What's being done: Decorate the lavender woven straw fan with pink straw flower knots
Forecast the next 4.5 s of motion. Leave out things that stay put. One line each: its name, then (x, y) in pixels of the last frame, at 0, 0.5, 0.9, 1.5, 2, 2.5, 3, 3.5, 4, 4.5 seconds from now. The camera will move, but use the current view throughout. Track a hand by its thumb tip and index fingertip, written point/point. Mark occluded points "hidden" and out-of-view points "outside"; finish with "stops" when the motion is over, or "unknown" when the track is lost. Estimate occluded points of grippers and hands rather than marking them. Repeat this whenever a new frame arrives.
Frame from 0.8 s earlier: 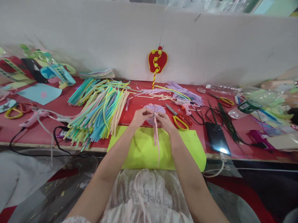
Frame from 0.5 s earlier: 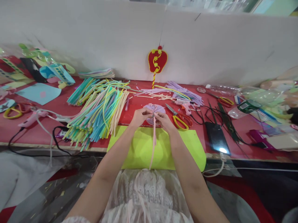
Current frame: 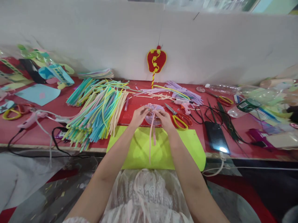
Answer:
long pink straw: (150, 136) (149, 135) (149, 133) (141, 130) (146, 120) (142, 117) (145, 102) (140, 109) (139, 109) (142, 104)
left hand: (150, 110)/(150, 111) (154, 116)/(151, 116) (156, 117)/(153, 114) (150, 112)/(152, 108) (152, 113)/(150, 108) (151, 112)/(152, 113) (140, 103)/(147, 109) (151, 111)/(152, 111) (149, 110)/(149, 112) (149, 113)/(147, 108)
right hand: (155, 112)/(154, 114) (158, 109)/(155, 113) (157, 110)/(156, 113) (159, 110)/(158, 112) (166, 107)/(165, 108) (163, 107)/(162, 109) (161, 108)/(161, 111) (157, 110)/(156, 111) (154, 111)/(154, 112) (162, 108)/(160, 109)

